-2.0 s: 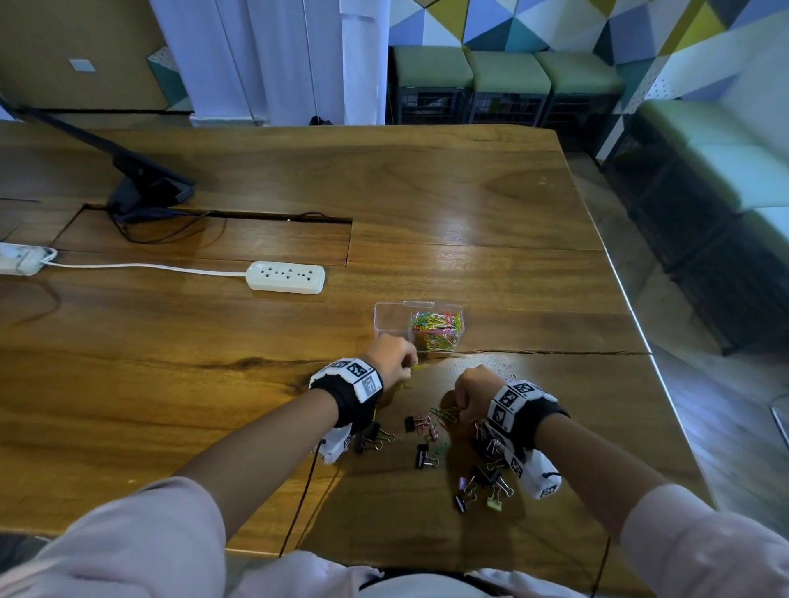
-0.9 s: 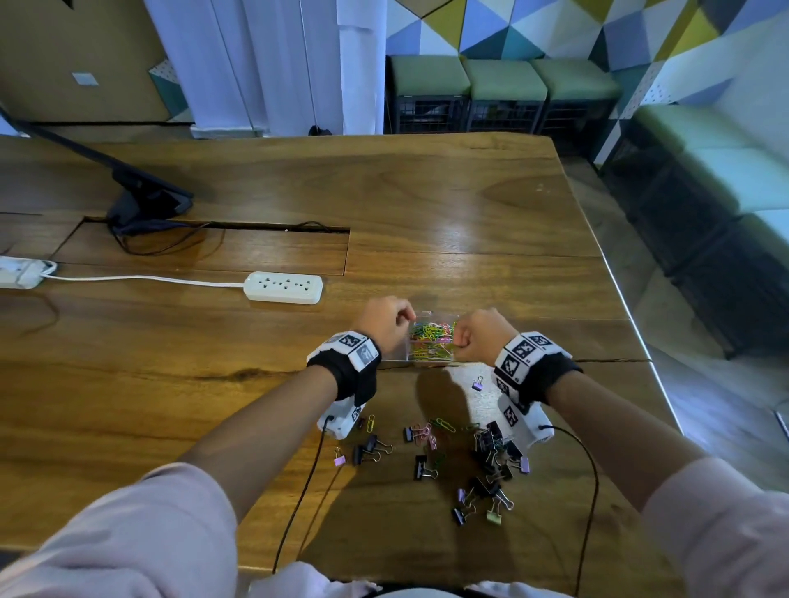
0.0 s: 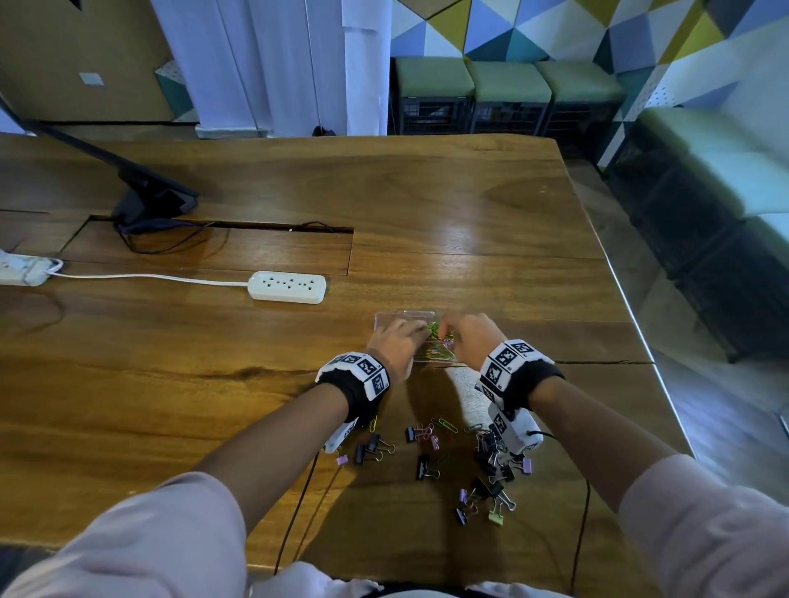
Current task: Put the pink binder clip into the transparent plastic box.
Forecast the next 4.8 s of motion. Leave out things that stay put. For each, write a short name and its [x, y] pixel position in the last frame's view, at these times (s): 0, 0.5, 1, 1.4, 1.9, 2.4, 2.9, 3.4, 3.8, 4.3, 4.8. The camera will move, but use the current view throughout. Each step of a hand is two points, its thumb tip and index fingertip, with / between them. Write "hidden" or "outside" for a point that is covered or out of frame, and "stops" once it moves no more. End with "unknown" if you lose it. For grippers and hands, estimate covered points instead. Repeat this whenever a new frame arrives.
left hand: [407, 351]/[430, 327] [427, 381]/[433, 366] [389, 425]/[404, 405] [378, 421]/[379, 399] [351, 400]/[345, 383] [352, 406]/[353, 404] [358, 407]/[357, 402] [364, 402]/[365, 397] [376, 411]/[383, 404] [376, 420]/[372, 412] [374, 423]/[376, 410]
right hand: [461, 335]/[442, 333] [479, 380]/[470, 376] [443, 434]/[432, 410] [448, 427]/[439, 420] [446, 427]/[441, 422] [446, 426]/[444, 421] [447, 426]/[443, 414] [443, 432]/[443, 421] [443, 431]/[444, 422] [449, 423]/[449, 415] [457, 326]/[453, 327]

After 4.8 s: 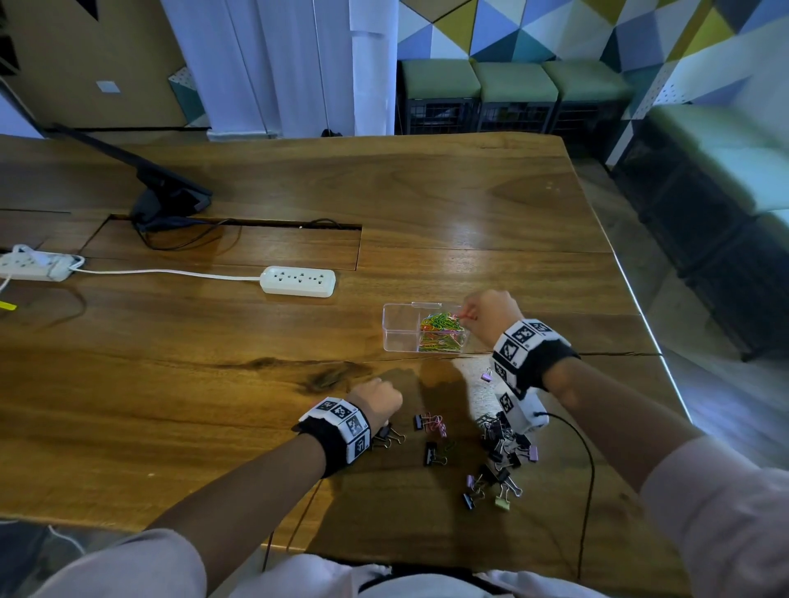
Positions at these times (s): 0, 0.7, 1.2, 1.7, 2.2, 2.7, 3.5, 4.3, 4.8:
black binder clip: [419, 422] [419, 422] [419, 422] [421, 418] [460, 399] hidden hidden [458, 397] [458, 397]
left hand: [382, 411]/[384, 399] [381, 400]/[383, 397] [377, 408]/[383, 403] [382, 410]/[383, 401] [389, 404]/[385, 396] [414, 340]/[408, 340] [442, 319]/[444, 311] [419, 342]/[435, 314] [433, 395]/[444, 385]
right hand: [464, 316]/[459, 317] [483, 314]/[463, 310] [494, 381]/[482, 383] [424, 424]/[413, 405] [456, 401]/[449, 385] [444, 419]/[422, 408] [451, 426]/[451, 422] [458, 311]/[459, 314] [481, 339]/[464, 330]

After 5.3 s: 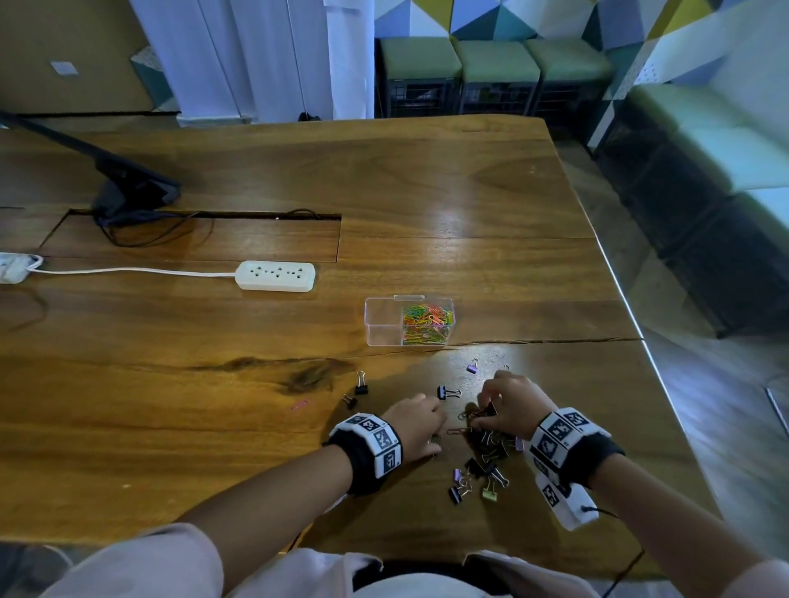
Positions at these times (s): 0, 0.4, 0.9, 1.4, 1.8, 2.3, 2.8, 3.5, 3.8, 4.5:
left hand: [443, 442]/[437, 421] [442, 431]/[439, 418] [458, 422]/[456, 416] [450, 414]/[451, 413] [443, 411]/[445, 411] [440, 418]/[445, 414] [438, 396]/[435, 394] [319, 390]/[318, 389] [315, 398]/[317, 398] [308, 401]/[312, 402]
right hand: [472, 422]/[484, 409] [487, 412]/[502, 413] [507, 395]/[514, 395] [488, 418]/[484, 415] [485, 412]/[481, 416] [511, 398]/[505, 399] [481, 410]/[473, 402] [464, 408]/[465, 405] [466, 411]/[461, 409] [470, 413]/[467, 413]

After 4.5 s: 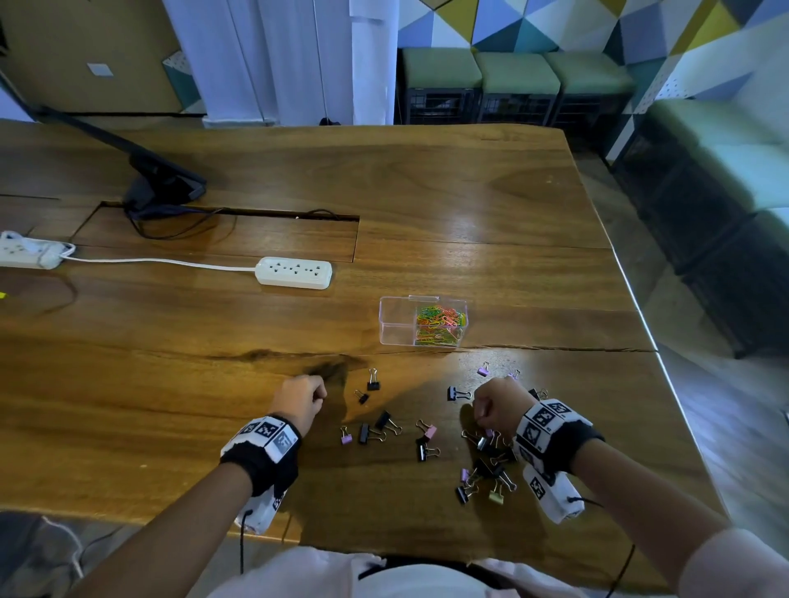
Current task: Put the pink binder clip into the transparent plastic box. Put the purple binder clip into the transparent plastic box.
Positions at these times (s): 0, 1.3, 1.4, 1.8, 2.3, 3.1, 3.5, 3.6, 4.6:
yellow binder clip: [496, 496] [496, 496] [496, 496] [496, 496] [496, 496] [496, 496] [496, 496] [496, 496] [472, 456]
left hand: [320, 394]/[324, 395] [447, 306]/[446, 307] [455, 308]/[456, 308] [448, 311]/[447, 307] [424, 318]/[403, 301] [434, 335]/[428, 306] [425, 348]/[420, 307] [423, 353]/[422, 311] [443, 469]/[472, 444]
right hand: [480, 415]/[476, 415] [468, 335]/[461, 293] [459, 338]/[459, 299] [457, 329]/[454, 298] [457, 329]/[455, 298] [475, 335]/[458, 291] [483, 363]/[484, 311] [487, 370]/[484, 334] [517, 429]/[507, 415]

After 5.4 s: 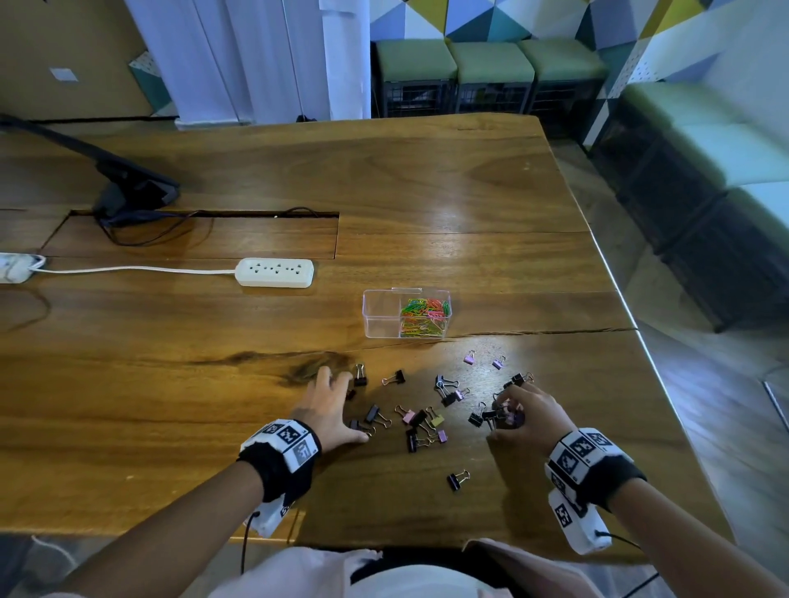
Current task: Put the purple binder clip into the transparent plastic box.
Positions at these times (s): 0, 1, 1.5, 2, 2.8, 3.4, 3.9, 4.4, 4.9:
black binder clip: [518, 380] [518, 380] [518, 380] [518, 380] hidden hidden hidden [505, 394] [486, 401]
black binder clip: [354, 425] [340, 422] [339, 422] [338, 415] [326, 392] [337, 411] [339, 411] [345, 410] [357, 405]
left hand: [371, 436]/[350, 372] [351, 434]/[348, 418] [346, 426]/[345, 413] [346, 416]/[352, 405] [341, 402]/[343, 376] [342, 419]/[351, 393] [341, 418]/[336, 395] [342, 414]/[347, 392] [361, 414]/[366, 394]
right hand: [489, 435]/[496, 408] [486, 439]/[485, 433] [462, 446]/[450, 433] [475, 414]/[476, 408] [502, 401]/[501, 404] [450, 293]/[445, 297] [449, 297]/[453, 301] [505, 411]/[492, 372] [480, 409]/[479, 400]

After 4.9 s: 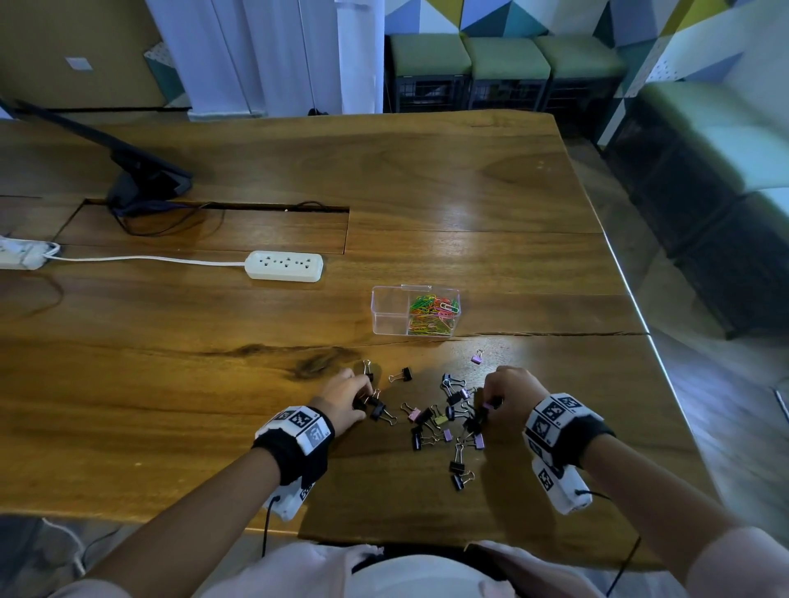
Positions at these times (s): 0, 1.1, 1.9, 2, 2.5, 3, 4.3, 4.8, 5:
black binder clip: [493, 402] [487, 393] [484, 359] [480, 350] [431, 307] [388, 302] hidden hidden hidden
black binder clip: [362, 401] [394, 306] [397, 323] [397, 325] [397, 325] [397, 325] [397, 325] hidden hidden
black binder clip: [378, 411] [378, 411] [378, 411] [378, 411] [383, 412] [381, 409] [379, 368] [389, 299] [389, 297]
left hand: [367, 411]/[372, 391] [398, 302]/[404, 298] [392, 346]/[396, 328] [389, 371]/[387, 344] [387, 418]/[390, 391] [384, 417]/[385, 407] [389, 373]/[388, 371] [394, 308]/[395, 304] [392, 304]/[397, 302]
right hand: [486, 409]/[486, 401] [479, 398]/[474, 394] [468, 372]/[470, 371] [464, 362]/[467, 364] [424, 316]/[424, 310] [410, 300]/[387, 301] [459, 418]/[447, 399] stops

